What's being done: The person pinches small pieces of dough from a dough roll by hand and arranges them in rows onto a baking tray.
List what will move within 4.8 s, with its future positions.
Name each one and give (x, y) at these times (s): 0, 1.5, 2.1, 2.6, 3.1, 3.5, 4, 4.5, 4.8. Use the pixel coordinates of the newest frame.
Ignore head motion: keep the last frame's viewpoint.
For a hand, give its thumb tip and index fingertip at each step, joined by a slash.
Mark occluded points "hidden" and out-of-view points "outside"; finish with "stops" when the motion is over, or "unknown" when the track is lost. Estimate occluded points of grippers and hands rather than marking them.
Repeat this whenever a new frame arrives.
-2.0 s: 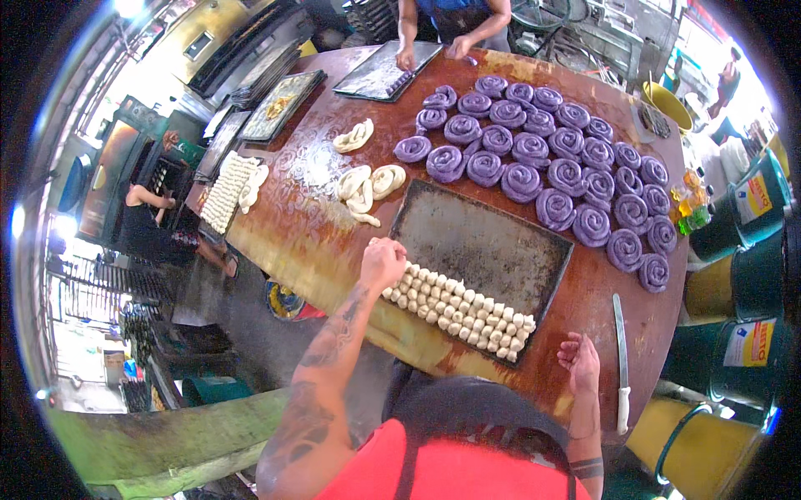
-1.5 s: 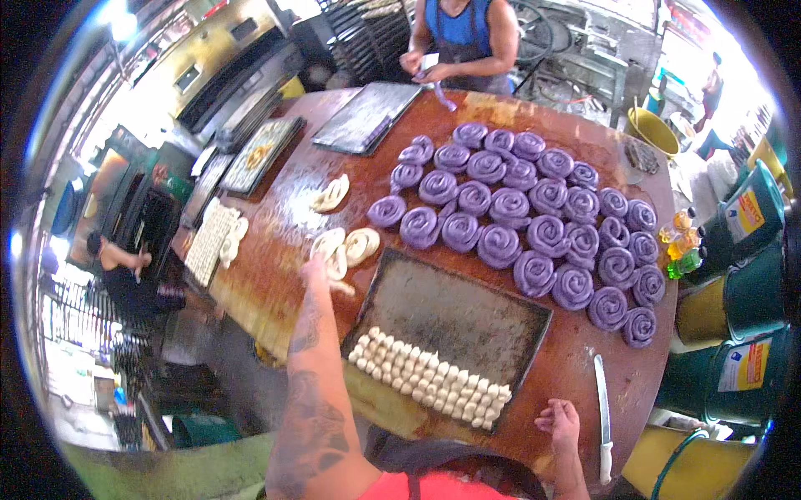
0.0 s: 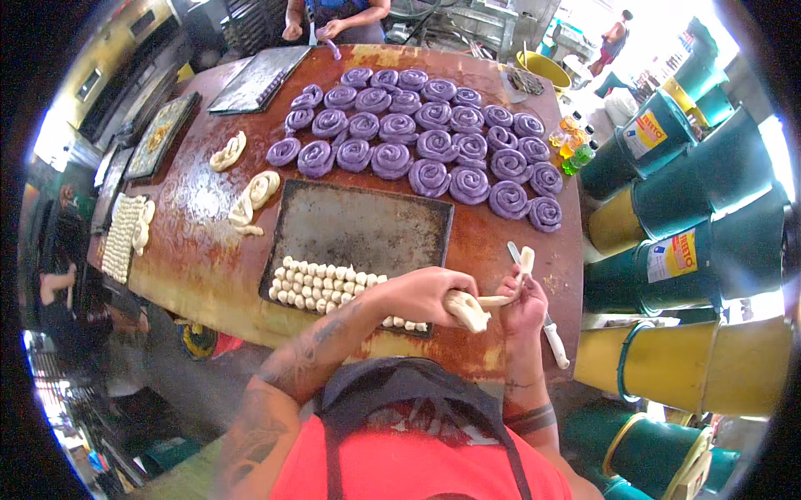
long white dough roll: (472, 309) (505, 292) (516, 295) (510, 293) (505, 286) (512, 292) (502, 288) stops
small white dough piece: hidden (415, 264) (428, 277) stops
small white dough piece: hidden hidden (476, 305) (415, 279) stops
small white dough piece: hidden hidden hidden hidden hidden (470, 302) (383, 265) hidden hidden
small white dough piece: hidden hidden hidden hidden hidden hidden hidden (484, 309) (463, 301)
left hand: (458, 330)/(471, 304) (412, 266)/(415, 258) (474, 314)/(478, 301) (419, 291)/(419, 285) (408, 272)/(403, 259) (473, 305)/(478, 294) (388, 269)/(390, 263) (433, 282)/(438, 268) (458, 302)/(458, 291)
right hand: (533, 274)/(521, 264) (445, 320)/(446, 309) (455, 303)/(456, 294) (449, 319)/(452, 307) (493, 286)/(488, 299) (456, 299)/(457, 295) (446, 314)/(450, 307) (466, 306)/(465, 308) (457, 306)/(459, 302)

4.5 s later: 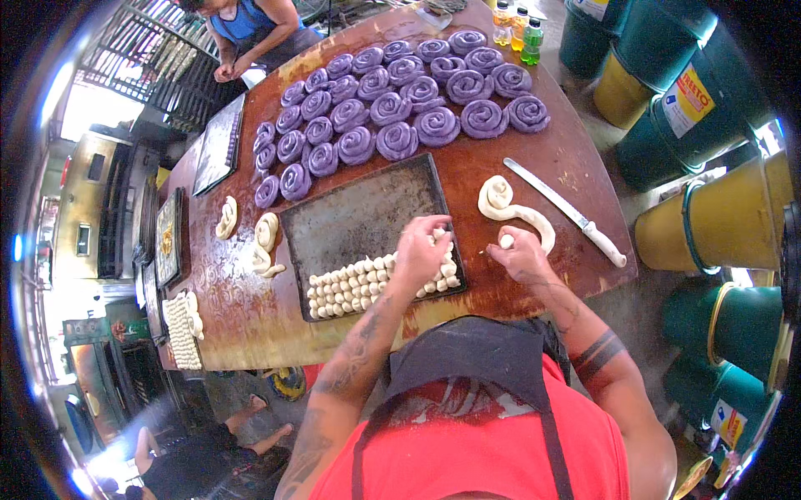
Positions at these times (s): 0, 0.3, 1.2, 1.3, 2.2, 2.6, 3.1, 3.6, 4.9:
small white dough piece: (506, 241) (476, 242) (409, 243) (409, 243) hidden hidden hidden hidden hidden
small white dough piece: hidden hidden (500, 240) (493, 243) (396, 246) (396, 246) hidden hidden hidden
small white dough piece: hidden hidden hidden hidden hidden (470, 242) (374, 240) (387, 249) hidden
left hand: (448, 236)/(447, 220) (479, 245)/(475, 234) (465, 238)/(464, 224) (488, 247)/(487, 232) (400, 242)/(392, 229) (478, 243)/(472, 234) (376, 243)/(373, 231) (471, 239)/(471, 224) (460, 239)/(460, 224)
right hand: (494, 245)/(495, 247) (482, 249)/(484, 244) (490, 242)/(492, 244) (487, 237)/(477, 237) (489, 245)/(495, 239) (484, 250)/(480, 240) (478, 271)/(477, 260) (488, 244)/(492, 244) (488, 244)/(493, 243)

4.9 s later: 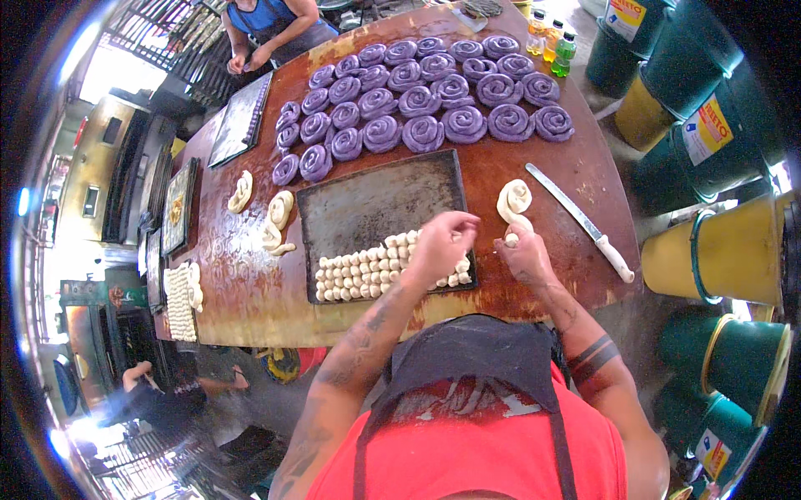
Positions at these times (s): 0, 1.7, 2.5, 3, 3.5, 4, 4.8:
long white dough roll: (514, 206) (510, 205) (510, 204) (510, 203) (512, 213) (558, 236) (554, 237)
small white dough piece: hidden (478, 238) (369, 245) (369, 245) hidden hidden hidden
small white dough piece: hidden hidden hidden (472, 240) (361, 241) (359, 246) hidden
small white dough piece: hidden hidden hidden hidden hidden (523, 235) (349, 241)
left hand: (473, 235)/(475, 221) (487, 244)/(483, 236) (439, 231)/(436, 214) (482, 243)/(478, 238) (356, 246)/(352, 239) (458, 236)/(457, 226) (355, 244)/(353, 235)
right hand: (500, 244)/(504, 243) (492, 245)/(493, 238) (496, 237)/(504, 236) (486, 248)/(487, 240) (526, 224)/(522, 222) (510, 239)/(518, 241) (495, 272)/(494, 255)

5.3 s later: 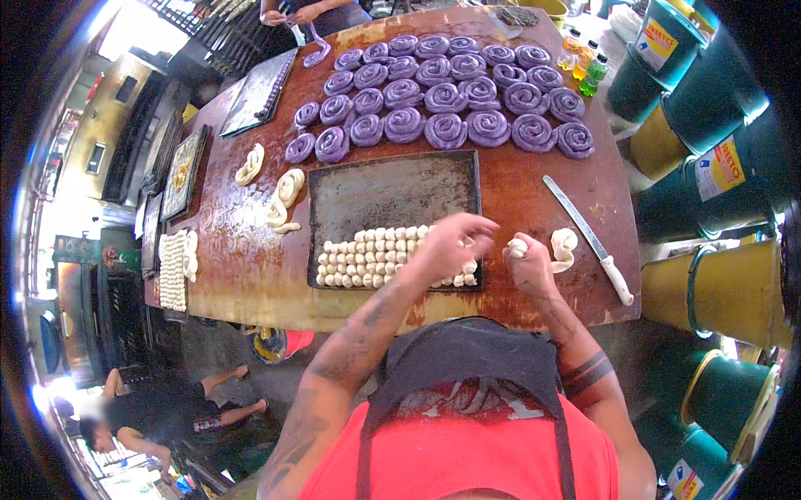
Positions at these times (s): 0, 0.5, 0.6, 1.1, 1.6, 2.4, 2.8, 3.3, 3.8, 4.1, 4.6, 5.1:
small white dough piece: (517, 246) (491, 248) (483, 254) (355, 235) (352, 236) hidden hidden hidden hidden hidden hidden hidden
small white dough piece: hidden hidden hidden hidden (518, 251) (344, 237) (343, 238) hidden hidden hidden hidden hidden
small white dough piece: hidden hidden hidden hidden hidden hidden (517, 249) (439, 230) (331, 238) (333, 237) hidden hidden
small white dough piece: hidden hidden hidden hidden hidden hidden hidden hidden hidden (516, 246) (444, 234) (319, 242)
left hand: (478, 240)/(481, 227) (494, 250)/(492, 246) (486, 252)/(486, 250) (351, 235)/(346, 225) (515, 254)/(518, 241) (338, 238)/(336, 229) (504, 251)/(507, 238) (439, 235)/(439, 229) (337, 237)/(329, 225) (503, 248)/(507, 235) (446, 245)/(445, 236) (326, 242)/(319, 231)
right hand: (504, 252)/(506, 245) (495, 256)/(500, 243) (494, 260)/(497, 247) (515, 250)/(514, 249) (504, 250)/(505, 252) (514, 265)/(516, 251) (503, 252)/(503, 254) (500, 269)/(503, 260) (518, 244)/(522, 248) (507, 250)/(510, 251) (497, 269)/(502, 261) (528, 242)/(530, 241)

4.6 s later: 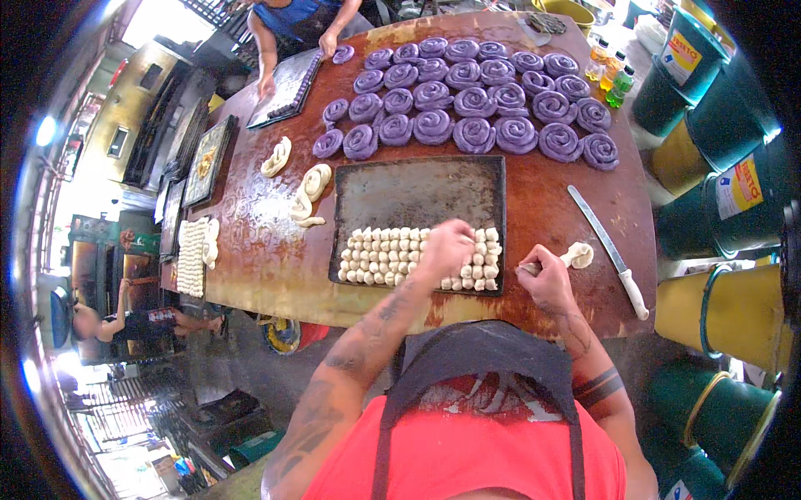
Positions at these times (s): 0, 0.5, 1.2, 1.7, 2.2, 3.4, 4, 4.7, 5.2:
long white dough roll: (576, 256) (572, 252) (572, 260) (560, 270) (569, 263) (569, 265) (546, 262) (542, 260) (531, 273)
small white dough piece: (468, 237) (341, 237) hidden hidden hidden hidden hidden hidden hidden
small white dough piece: hidden hidden (510, 260) (487, 221) stops
small white dough piece: hidden hidden hidden hidden (523, 253) (479, 224) stops
small white dough piece: hidden hidden hidden hidden hidden (532, 256) (465, 216) stops
small white dough piece: hidden hidden hidden hidden hidden hidden hidden (526, 249) (452, 213)
left hand: (469, 249)/(469, 239) (349, 238)/(342, 226) (515, 263)/(511, 257) (493, 226)/(486, 214) (531, 258)/(530, 247) (533, 257)/(531, 251) (464, 217)/(461, 213) (529, 253)/(525, 246) (452, 215)/(451, 208)
right hand: (518, 275)/(523, 267) (550, 251)/(552, 250) (523, 275)/(526, 263) (552, 251)/(550, 256) (523, 261)/(524, 255) (532, 261)/(534, 251) (540, 263)/(539, 257) (532, 259)/(535, 253) (530, 277)/(531, 267)

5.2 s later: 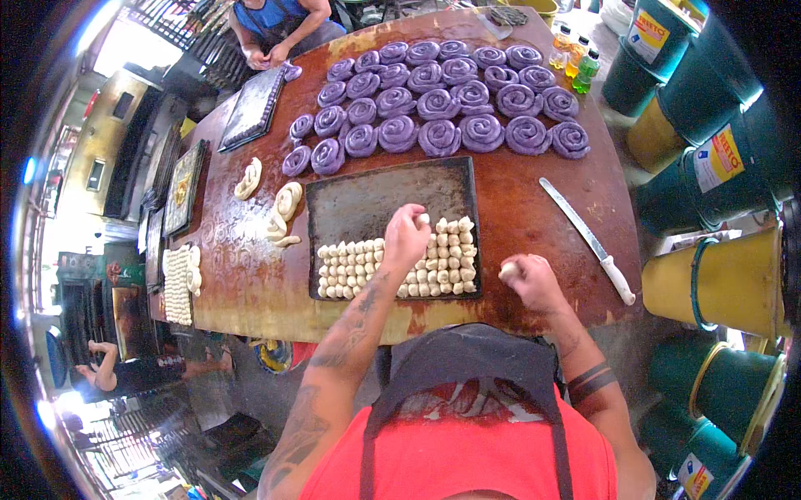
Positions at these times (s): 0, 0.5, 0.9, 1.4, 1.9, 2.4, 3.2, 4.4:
long white dough roll: (509, 270) (520, 258) (517, 259) (533, 257) (516, 254) (531, 255) (498, 252) (494, 254)
small white dough piece: hidden (515, 256) (481, 249) (418, 228) stops
small white dough piece: hidden hidden hidden hidden (512, 252) (425, 233) (405, 231) (405, 231)
small white dough piece: hidden hidden hidden hidden hidden hidden (483, 248) (395, 232)
left hand: (424, 221)/(422, 214) (513, 263)/(514, 250) (487, 253)/(486, 243) (420, 231)/(414, 221) (512, 257)/(514, 241) (434, 241)/(433, 232) (491, 252)/(487, 241) (487, 252)/(481, 245)
right hand: (508, 274)/(509, 264) (505, 260)/(508, 253) (510, 267)/(515, 256) (526, 243)/(524, 245) (505, 254)/(505, 249) (525, 252)/(525, 249) (496, 261)/(494, 250) (489, 258)/(490, 249)

